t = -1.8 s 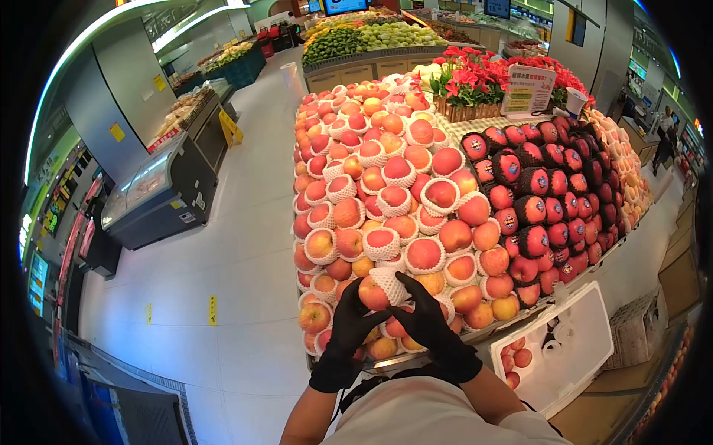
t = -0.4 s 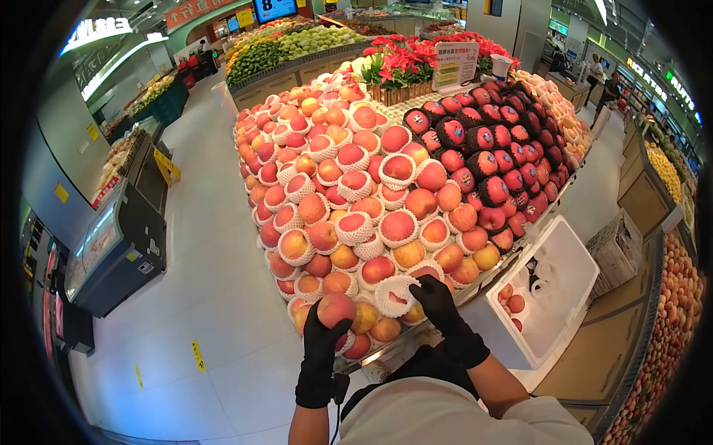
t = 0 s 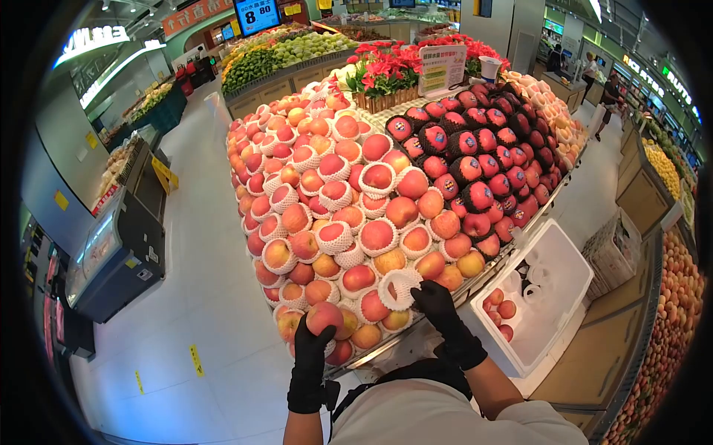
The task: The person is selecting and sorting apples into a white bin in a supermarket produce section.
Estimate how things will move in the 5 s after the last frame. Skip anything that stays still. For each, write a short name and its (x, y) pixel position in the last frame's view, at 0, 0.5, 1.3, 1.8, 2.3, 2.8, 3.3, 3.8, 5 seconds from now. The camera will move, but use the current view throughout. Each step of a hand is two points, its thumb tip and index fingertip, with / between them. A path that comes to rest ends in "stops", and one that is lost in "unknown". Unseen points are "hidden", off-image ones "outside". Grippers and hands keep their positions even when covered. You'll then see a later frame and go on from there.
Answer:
red-yellow apple: (324, 319) (372, 315) (426, 329) (425, 337) (464, 327) (521, 319) (549, 290) (533, 301) (514, 324)
white foam net sleeve: (400, 289) (457, 282) (493, 313) (536, 261) (537, 275) stops
left hand: (334, 327)/(322, 309) (378, 323)/(369, 309) (435, 333)/(423, 323) (438, 342)/(424, 330) (480, 339)/(462, 313) (519, 340)/(509, 310) (474, 334)/(467, 314) (465, 332)/(461, 321) (457, 343)/(453, 334)
right hand: (413, 290)/(413, 293) (482, 281)/(483, 286) (535, 307)/(530, 312) (563, 282)/(561, 276) (541, 290)/(537, 283) (548, 320)/(531, 305) (538, 294)/(538, 288) (519, 309)/(528, 295) (509, 326)/(509, 319)

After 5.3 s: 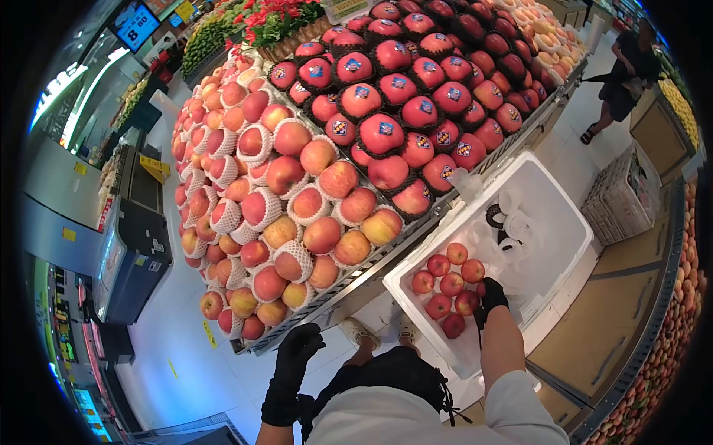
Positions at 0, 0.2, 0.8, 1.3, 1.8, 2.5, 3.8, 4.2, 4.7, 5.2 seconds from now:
left hand: (318, 342)/(317, 330) (313, 343)/(312, 332) (297, 338)/(294, 326) unknown
right hand: (480, 286)/(480, 284) (485, 283)/(482, 284) (487, 277)/(485, 276) (481, 274)/(479, 274) (492, 269)/(491, 268) (472, 258)/(479, 242) (409, 260)/(408, 260) (362, 260)/(364, 263) (325, 241)/(329, 240) (294, 213)/(299, 213)

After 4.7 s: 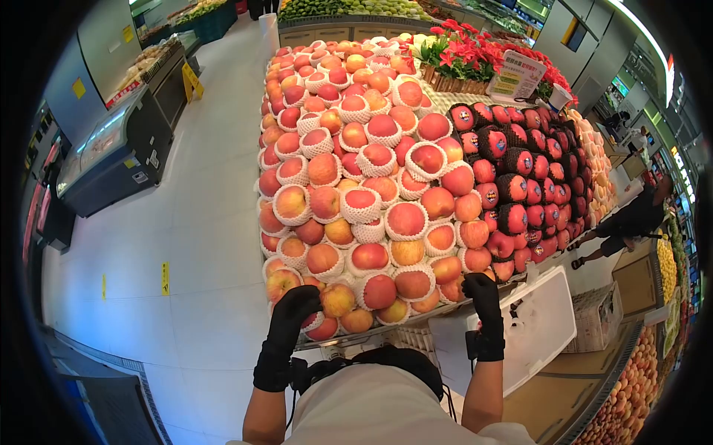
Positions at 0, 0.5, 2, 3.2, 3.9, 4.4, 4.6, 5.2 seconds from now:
large red apple: (360, 201) (360, 201) (357, 197) (391, 232) (374, 250) (361, 252) (361, 255) (368, 256)
white foam net sleeve: (361, 209) (361, 209) (356, 204) (388, 234) (373, 249) (360, 247) (360, 249) (368, 245)
left hand: (314, 304)/(315, 293) (314, 304)/(314, 294) (297, 327)/(295, 317) (354, 273)/(353, 257) (392, 275)/(372, 242) (386, 281)/(363, 243) (388, 282)/(363, 242) (385, 278)/(357, 242)
right hand: (469, 279)/(464, 278) (462, 248)/(459, 249) (351, 217)/(355, 187) (404, 259)/(418, 216) (403, 260)/(396, 239) (401, 260)/(388, 238) (403, 262)/(387, 241) (394, 269)/(396, 232)

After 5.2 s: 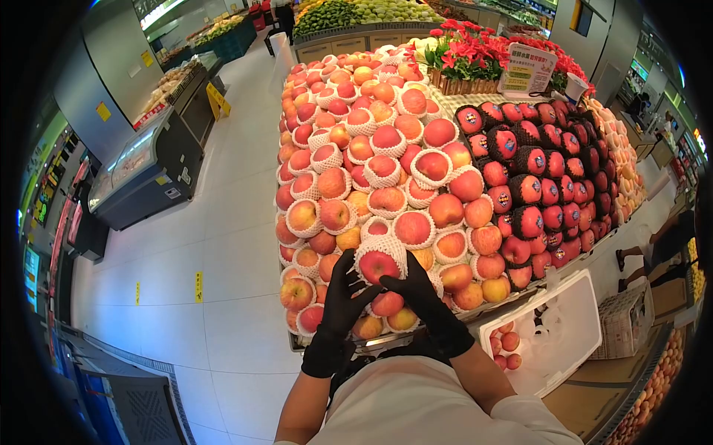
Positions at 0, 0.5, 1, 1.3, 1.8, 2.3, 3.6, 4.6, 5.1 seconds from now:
large red apple: (379, 265) (366, 274) (350, 280) (340, 282) (331, 301) (318, 303) (417, 303) (475, 331) (521, 337)
white foam net sleeve: (381, 254) (375, 261) (396, 251) (389, 263) (387, 274) (389, 288) (512, 333) (553, 319) (553, 319)
left hand: (378, 287)/(353, 253) (352, 272)/(361, 259) (344, 282)/(353, 272) (360, 296)/(348, 275) (336, 313)/(338, 284) (325, 320)/(326, 292) (409, 306)/(415, 304) (482, 349)/(474, 316) (491, 358)/(488, 326)
right hand: (382, 278)/(389, 243) (378, 280)/(389, 251) (399, 268)/(411, 246) (388, 284)/(402, 259) (381, 301)/(393, 281) (381, 316)/(389, 303) (538, 339)/(541, 339) (506, 337)/(496, 326) (529, 335)/(511, 323)

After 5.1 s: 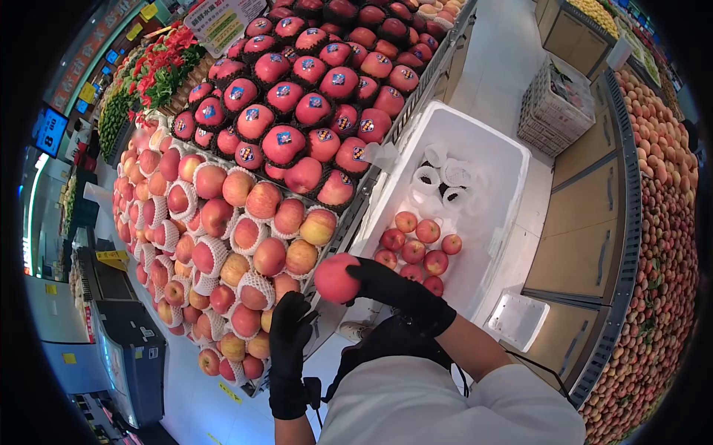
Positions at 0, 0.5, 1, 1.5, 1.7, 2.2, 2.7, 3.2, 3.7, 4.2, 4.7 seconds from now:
large red apple: (338, 278) (418, 231) (458, 233) (459, 215) (460, 211) (454, 225) stops
left hand: (313, 329)/(292, 295) (300, 322)/(298, 303) (291, 324)/(293, 310) (279, 331)/(281, 319) (280, 328)/(282, 317) (282, 326)/(283, 317) (281, 326)/(285, 315) (280, 323)/(285, 311) (284, 321)/(281, 308) (260, 323)/(263, 312) (251, 343)/(254, 332)
right hand: (347, 267)/(329, 263) (426, 221)/(414, 216) (455, 216)/(453, 221) (448, 205)/(456, 210) (450, 206)/(465, 204) (452, 225)/(457, 218) (445, 233)/(451, 219) (446, 220)/(450, 212) (450, 186)/(451, 183) (430, 212)/(425, 203) (406, 245)/(391, 236)

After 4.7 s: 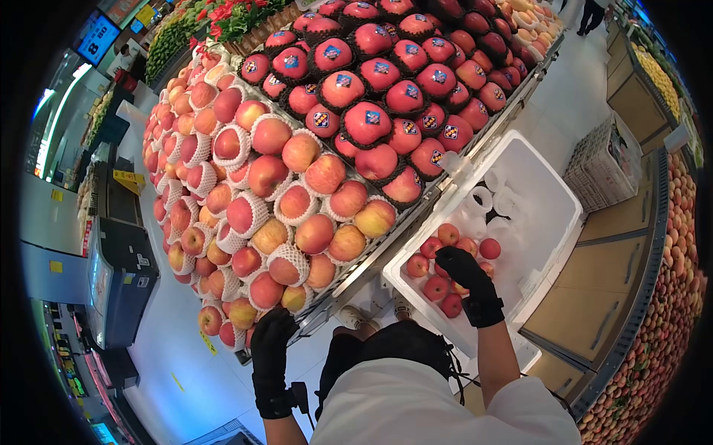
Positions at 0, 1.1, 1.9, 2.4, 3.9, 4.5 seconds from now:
left hand: (275, 323)/(279, 311) (207, 336)/(211, 328) (186, 340)/(188, 332) (192, 341)/(195, 333) (196, 345)/(199, 337) (199, 348)/(202, 340)
right hand: (461, 265)/(448, 251) (336, 283)/(343, 263) (270, 266)/(275, 258) (244, 259)/(240, 241) (248, 237)/(219, 211) (241, 237)/(209, 214)

